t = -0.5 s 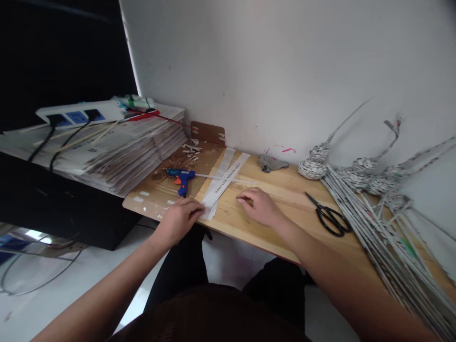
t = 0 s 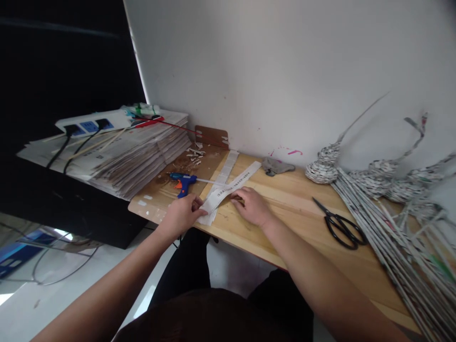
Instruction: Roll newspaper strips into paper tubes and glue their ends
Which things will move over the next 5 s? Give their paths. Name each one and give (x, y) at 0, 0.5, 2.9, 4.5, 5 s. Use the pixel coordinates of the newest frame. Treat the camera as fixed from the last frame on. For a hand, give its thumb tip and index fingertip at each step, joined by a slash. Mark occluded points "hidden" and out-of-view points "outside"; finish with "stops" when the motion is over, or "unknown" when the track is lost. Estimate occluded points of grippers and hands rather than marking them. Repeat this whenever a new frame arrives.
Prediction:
printed newspaper strip: (228, 189) (229, 191) (249, 215) stops
flat gray stone: (277, 167) (277, 167) (277, 167) hidden (281, 177)
left hand: (205, 211)/(201, 205) (219, 208)/(216, 211) (231, 281)/(228, 278) unknown
right hand: (233, 200)/(230, 199) (243, 183)/(236, 195) (265, 170)/(248, 179) (273, 167)/(261, 181) (272, 167)/(260, 181)

